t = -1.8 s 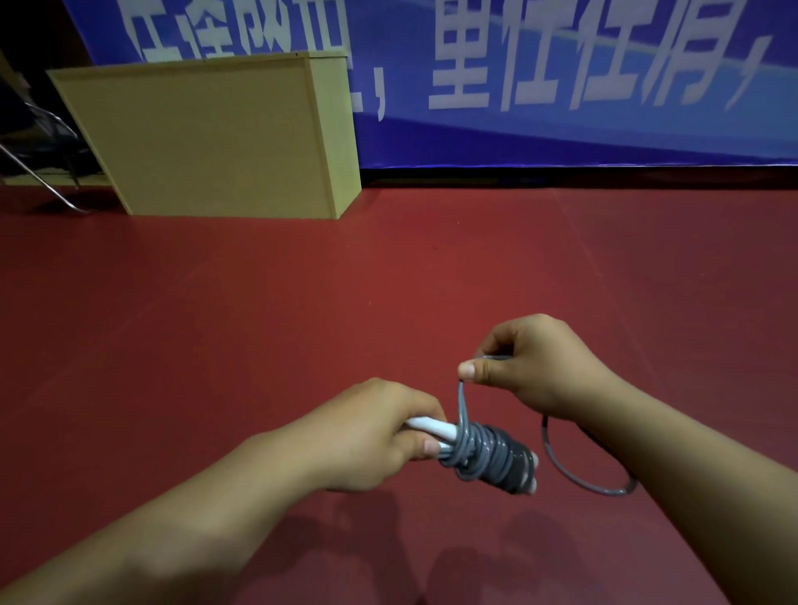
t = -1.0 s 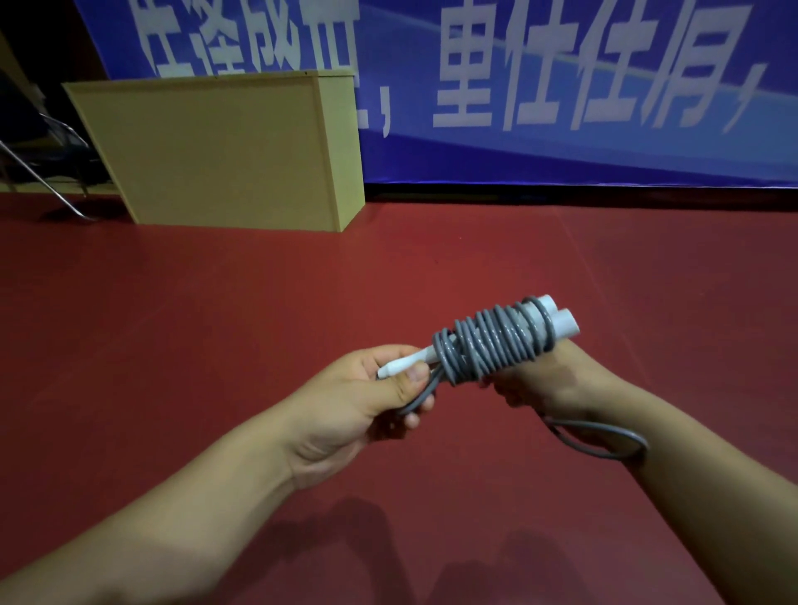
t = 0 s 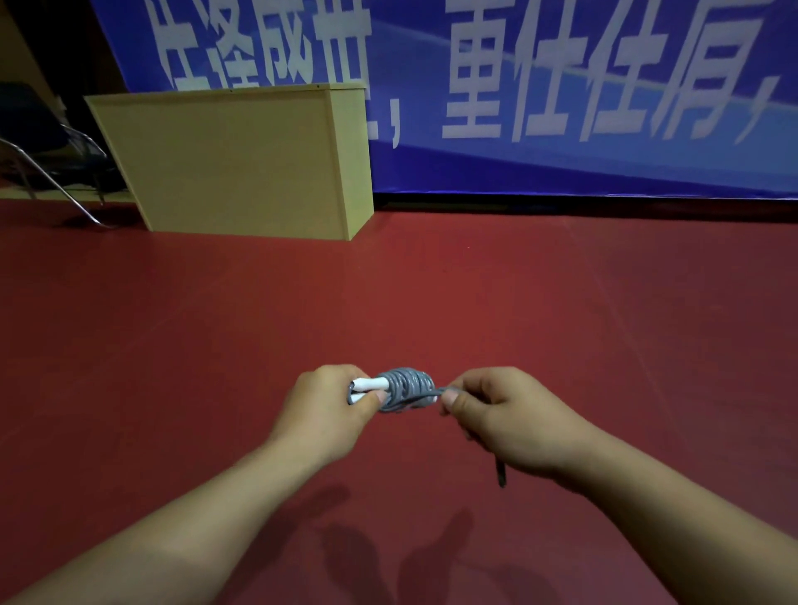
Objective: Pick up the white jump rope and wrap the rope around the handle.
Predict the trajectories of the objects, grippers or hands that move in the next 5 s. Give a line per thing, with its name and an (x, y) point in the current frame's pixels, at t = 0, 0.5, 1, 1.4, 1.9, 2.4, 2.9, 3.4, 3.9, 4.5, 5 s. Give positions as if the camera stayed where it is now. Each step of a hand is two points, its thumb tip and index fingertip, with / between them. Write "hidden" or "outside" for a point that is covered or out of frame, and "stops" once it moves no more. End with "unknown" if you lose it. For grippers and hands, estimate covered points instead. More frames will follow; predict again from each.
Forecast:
white-handled jump rope with gray cord: (401, 389) (471, 482) (470, 329) (428, 330) (422, 375) (422, 413) (445, 451) (416, 405) (401, 418) (404, 416) (418, 418)
left hand: (380, 388)/(373, 395) (431, 458)/(429, 462) (425, 349)/(434, 363) (397, 342)/(406, 356) (399, 367)/(395, 378) (408, 396)/(393, 400) (418, 414)/(432, 413) (382, 323)/(436, 360) (425, 318)/(454, 366) (457, 381)/(445, 363) (426, 370)/(466, 357)
right hand: (445, 391)/(450, 417) (465, 389)/(477, 392) (452, 381)/(453, 403) (419, 412)/(436, 426) (413, 414)/(450, 440) (424, 397)/(440, 428) (438, 371)/(444, 393) (449, 345)/(442, 351) (445, 347)/(436, 362) (457, 337)/(454, 353) (452, 334)/(448, 358)

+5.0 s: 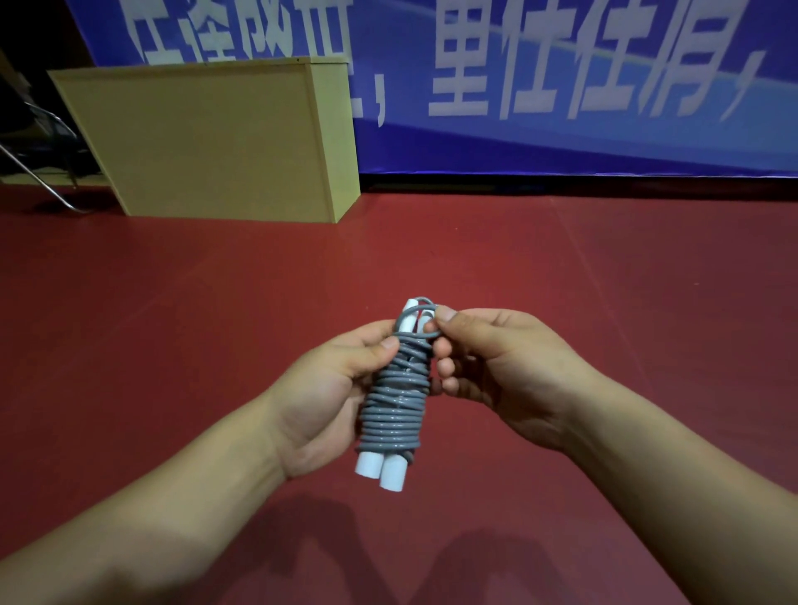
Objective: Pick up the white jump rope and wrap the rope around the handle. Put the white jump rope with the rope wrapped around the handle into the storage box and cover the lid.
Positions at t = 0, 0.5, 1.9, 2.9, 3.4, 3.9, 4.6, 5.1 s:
white-handled jump rope with gray cord: (398, 395) (380, 413) (376, 411) (387, 368) (367, 369) (86, 550) outside outside
left hand: (405, 347)/(446, 334) (409, 324)/(430, 355) (403, 330)/(416, 366) (434, 347)/(406, 380) (407, 363)/(374, 389) (142, 499)/(122, 538) outside outside
right hand: (431, 311)/(427, 335) (431, 328)/(426, 330) (429, 333)/(424, 334) (426, 314)/(417, 343) (407, 327)/(401, 347) (174, 424)/(161, 451) outside outside

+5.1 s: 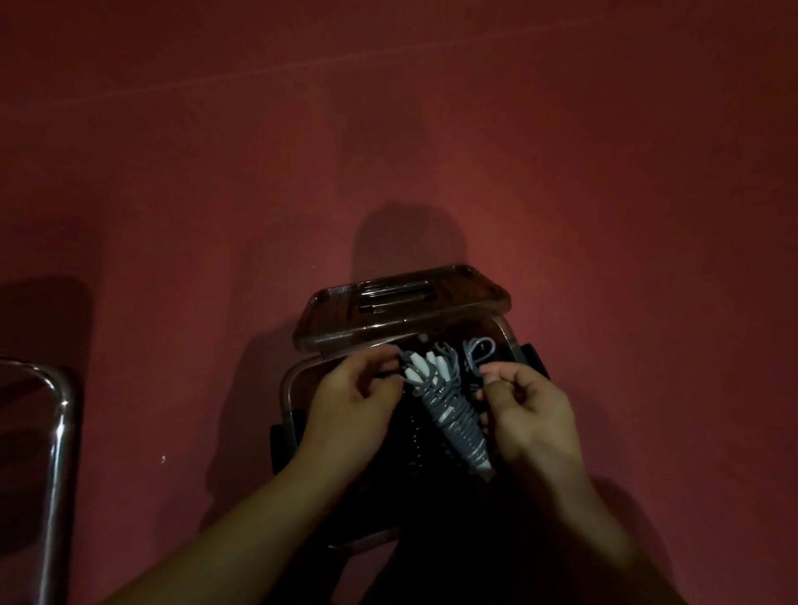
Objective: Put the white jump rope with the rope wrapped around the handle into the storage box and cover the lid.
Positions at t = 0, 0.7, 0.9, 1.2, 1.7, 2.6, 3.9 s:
translucent dark storage box lid: (401, 304) (395, 299) (391, 280) (416, 377) (413, 420) stops
left hand: (398, 375)/(406, 349) (359, 308)/(333, 320) (355, 333)/(300, 309) (370, 421)/(300, 397) (337, 440)/(279, 422) (300, 394)/(328, 406) (372, 433)/(314, 388)
right hand: (491, 374)/(477, 371) (455, 290)/(471, 299) (466, 334)/(477, 301) (494, 380)/(521, 394) (490, 397)/(532, 363) (511, 378)/(523, 378) (521, 406)/(522, 389)

